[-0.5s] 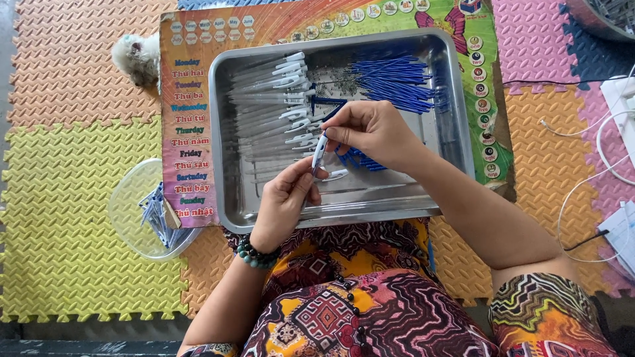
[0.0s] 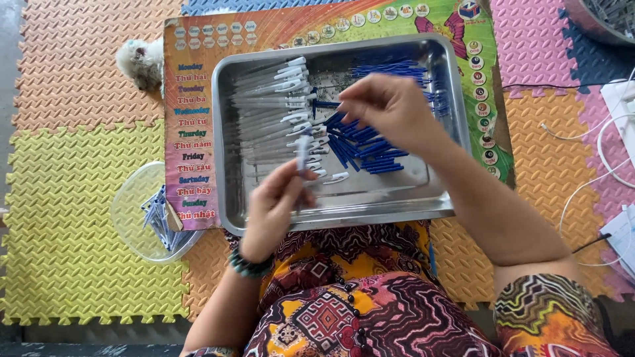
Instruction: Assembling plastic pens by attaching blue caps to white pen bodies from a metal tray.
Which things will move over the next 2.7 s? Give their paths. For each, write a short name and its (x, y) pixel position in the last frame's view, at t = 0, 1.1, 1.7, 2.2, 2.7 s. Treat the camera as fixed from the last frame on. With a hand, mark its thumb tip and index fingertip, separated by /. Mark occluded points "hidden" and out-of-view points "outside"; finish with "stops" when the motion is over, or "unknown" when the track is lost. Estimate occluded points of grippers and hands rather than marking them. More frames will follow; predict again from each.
clear pen body with white clip: (327, 179) (320, 180) (318, 163) stops
left hand: (295, 178)/(304, 159) (308, 195)/(311, 184) (316, 182)/(317, 172) (318, 184)/(319, 172) (321, 180)/(318, 167)
right hand: (346, 106)/(343, 100) (363, 102)/(359, 95) (350, 110)/(348, 110) (339, 128)/(338, 129) (394, 109)/(397, 107)

